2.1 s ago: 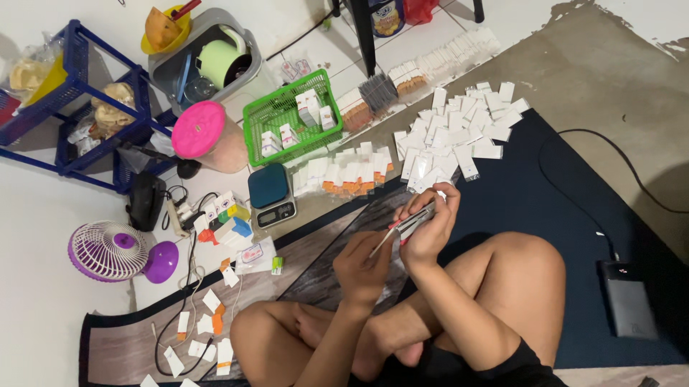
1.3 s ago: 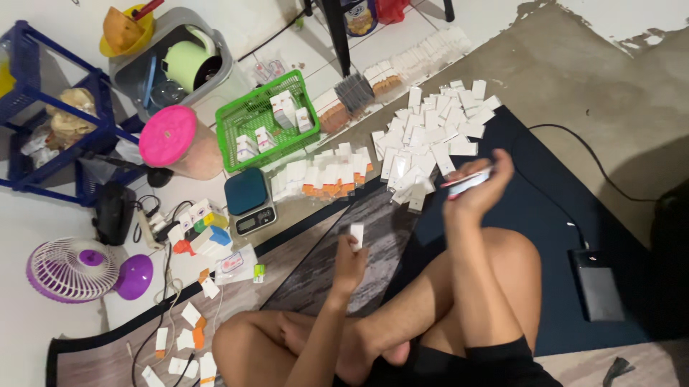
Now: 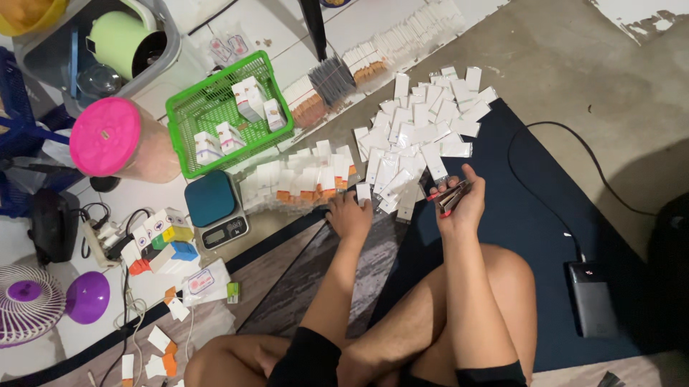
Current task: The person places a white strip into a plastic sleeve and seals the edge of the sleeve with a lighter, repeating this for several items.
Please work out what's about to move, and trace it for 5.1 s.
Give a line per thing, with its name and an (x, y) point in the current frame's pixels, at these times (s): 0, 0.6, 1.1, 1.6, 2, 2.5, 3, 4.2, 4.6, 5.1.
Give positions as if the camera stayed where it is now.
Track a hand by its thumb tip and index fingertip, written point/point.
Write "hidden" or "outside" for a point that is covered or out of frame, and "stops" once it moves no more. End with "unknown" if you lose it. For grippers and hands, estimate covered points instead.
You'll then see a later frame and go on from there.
metal stapler with red tips: (451, 197) (445, 195) (432, 193) (361, 295) (365, 362) outside (353, 380) (288, 358) (297, 334) (299, 323)
plastic sleeve with white and orange strip: hidden hidden (295, 185) (307, 295) (298, 374) outside outside (202, 383) (224, 335) (223, 330)
left hand: (369, 200)/(354, 195) (317, 188)/(301, 186) (310, 184)/(306, 185) (322, 291)/(315, 282) outside/(267, 372) outside outside outside (219, 341)/(224, 356) (233, 336)/(245, 366)
right hand: (469, 172)/(465, 165) (462, 169)/(457, 162) (435, 166)/(437, 157) (333, 296)/(332, 288) (333, 365)/(334, 356) outside (323, 381)/(330, 386) (245, 377)/(240, 359) (253, 341)/(239, 292) (257, 335)/(258, 316)

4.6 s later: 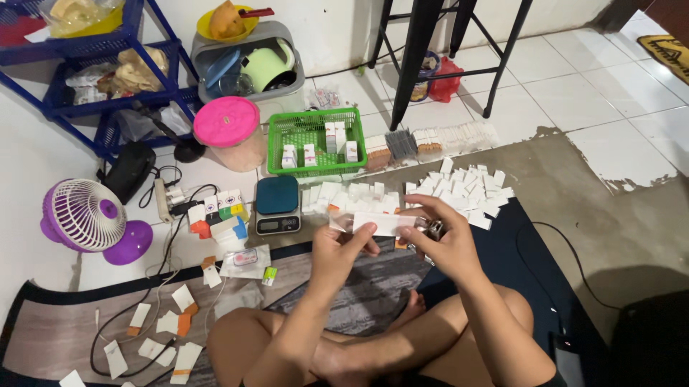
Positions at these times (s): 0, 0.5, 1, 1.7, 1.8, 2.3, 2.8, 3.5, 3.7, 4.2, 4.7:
metal stapler with red tips: (434, 229) (418, 238) (409, 252) (423, 320) (437, 324) (458, 333) (447, 292) (422, 259) (418, 241) (420, 237) (437, 240)
plastic sleeve with white and orange strip: (381, 224) (368, 229) (364, 229) (317, 294) (310, 299) (360, 309) (401, 307) (383, 285) (380, 270) (379, 261) (380, 265)
left hand: (378, 226)/(370, 240) (381, 229)/(374, 256) (345, 228)/(349, 224) (301, 295)/(301, 293) (294, 298)/(293, 294) (350, 302)/(351, 302) (401, 297)/(396, 294) (379, 259)/(380, 267) (369, 245)/(361, 234) (381, 250)/(380, 256) (381, 254)/(377, 265)
right hand: (401, 230)/(405, 198) (387, 239)/(388, 230) (382, 246)/(382, 247) (412, 322)/(402, 314) (422, 320)/(415, 317) (438, 328)/(423, 320) (403, 299)/(404, 279) (384, 264)/(388, 261) (384, 247)/(394, 245) (388, 239)/(397, 235) (442, 218)/(423, 226)

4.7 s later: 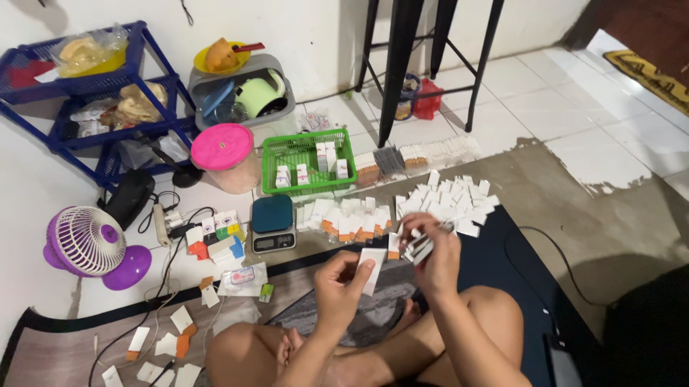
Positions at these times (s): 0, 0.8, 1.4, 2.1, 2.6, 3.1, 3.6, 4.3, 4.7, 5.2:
metal stapler with red tips: (422, 245) (412, 253) (425, 242) (402, 305) (404, 306) (431, 254) (415, 268) (408, 276) (407, 265) (396, 260)
plastic sleeve with white and orange strip: (370, 271) (375, 272) (382, 276) (377, 320) (378, 296) (420, 238) (397, 249) (396, 255) (399, 244) (393, 239)
plastic sleeve with white and orange strip: hidden hidden hidden hidden hidden hidden hidden (332, 233) (355, 253) (358, 260)
left hand: (370, 260)/(367, 271) (379, 267)/(379, 271) (383, 267)/(378, 275) (374, 305)/(376, 309) (367, 284)/(370, 286) (363, 291)/(363, 289) (348, 267)/(349, 270) (342, 248)/(337, 243) (356, 236)/(342, 239) (367, 247)/(358, 245)
right hand: (425, 225)/(408, 232) (416, 234)/(411, 241) (430, 217)/(422, 217) (376, 306)/(387, 314) (378, 316)/(381, 306) (426, 249)/(426, 245) (400, 264)/(404, 261) (393, 273)/(396, 271) (386, 265)/(390, 261) (369, 261)/(373, 255)

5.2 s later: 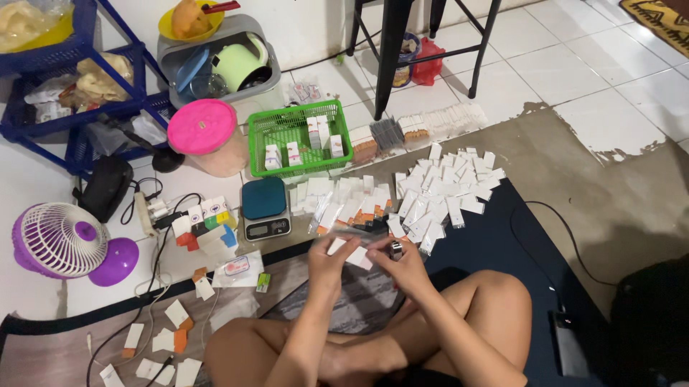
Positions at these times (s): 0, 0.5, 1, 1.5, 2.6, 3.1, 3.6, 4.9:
metal stapler with red tips: (395, 249) (404, 244) (407, 252) (423, 257) (407, 257) (411, 262) (409, 263) (407, 251)
plastic sleeve with white and orange strip: (353, 252) (354, 253) (360, 263) (370, 277) (357, 253) (358, 249) (349, 249) (368, 271)
left hand: (362, 238)/(352, 236) (336, 250)/(337, 249) (357, 258)/(353, 253) (360, 278)/(362, 272) (371, 258)/(364, 276) (352, 245)/(352, 248) (346, 243)/(345, 238) (371, 261)/(364, 256)
right hand: (365, 252)/(369, 245) (375, 247)/(375, 242) (377, 262)/(375, 255) (395, 264)/(392, 262) (376, 266)/(376, 257) (380, 261)/(379, 255) (383, 264)/(379, 243) (374, 254)/(382, 241)

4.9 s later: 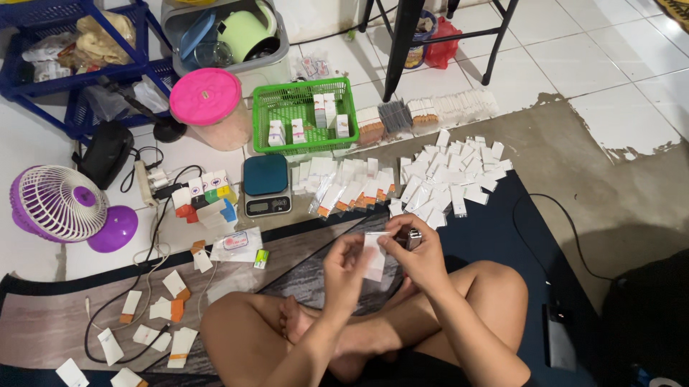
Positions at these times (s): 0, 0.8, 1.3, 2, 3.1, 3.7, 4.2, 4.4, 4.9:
metal stapler with red tips: (413, 238) (418, 244) (416, 244) (453, 254) (430, 250) (406, 262) (422, 284) (422, 292) (420, 310)
plastic sleeve with white and orange strip: (375, 256) (383, 259) (385, 260) (380, 227) (407, 234) stops
plastic sleeve with white and orange strip: hidden hidden hidden hidden (330, 197) (349, 248) (364, 287) (366, 294) (369, 313)
left hand: (376, 246)/(369, 240) (390, 252)/(385, 254) (392, 255)/(390, 256) (385, 238)/(375, 235) (335, 205)/(327, 206) (364, 242)/(358, 236) (350, 284)/(347, 281) (348, 294)/(348, 293) (384, 345)/(372, 334)
right hand: (380, 239)/(388, 226) (429, 214)/(420, 234) (428, 216)/(424, 239) (466, 228)/(457, 243) (433, 229)/(429, 244) (380, 259)/(378, 243) (392, 281)/(394, 278) (390, 293)/(391, 287) (388, 300)/(390, 308)

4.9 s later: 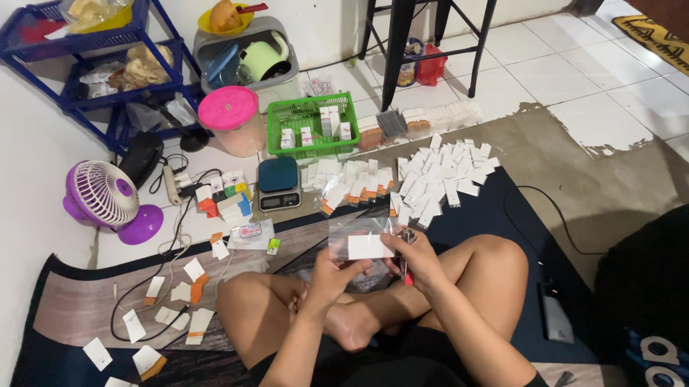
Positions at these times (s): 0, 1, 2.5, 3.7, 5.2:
metal stapler with red tips: (407, 243) (407, 216) (403, 224) (415, 219) (400, 237)
plastic sleeve with white and orange strip: (365, 243) (367, 222) (364, 234) (369, 228) (360, 218)
left hand: (377, 263)/(367, 255) (353, 228)/(352, 226) (348, 236)/(349, 236) (359, 233)/(365, 227) (348, 214)/(351, 216)
right hand: (380, 235)/(383, 244) (382, 212)/(382, 210) (378, 223)/(378, 219) (388, 229)/(383, 225) (374, 233)/(374, 228)

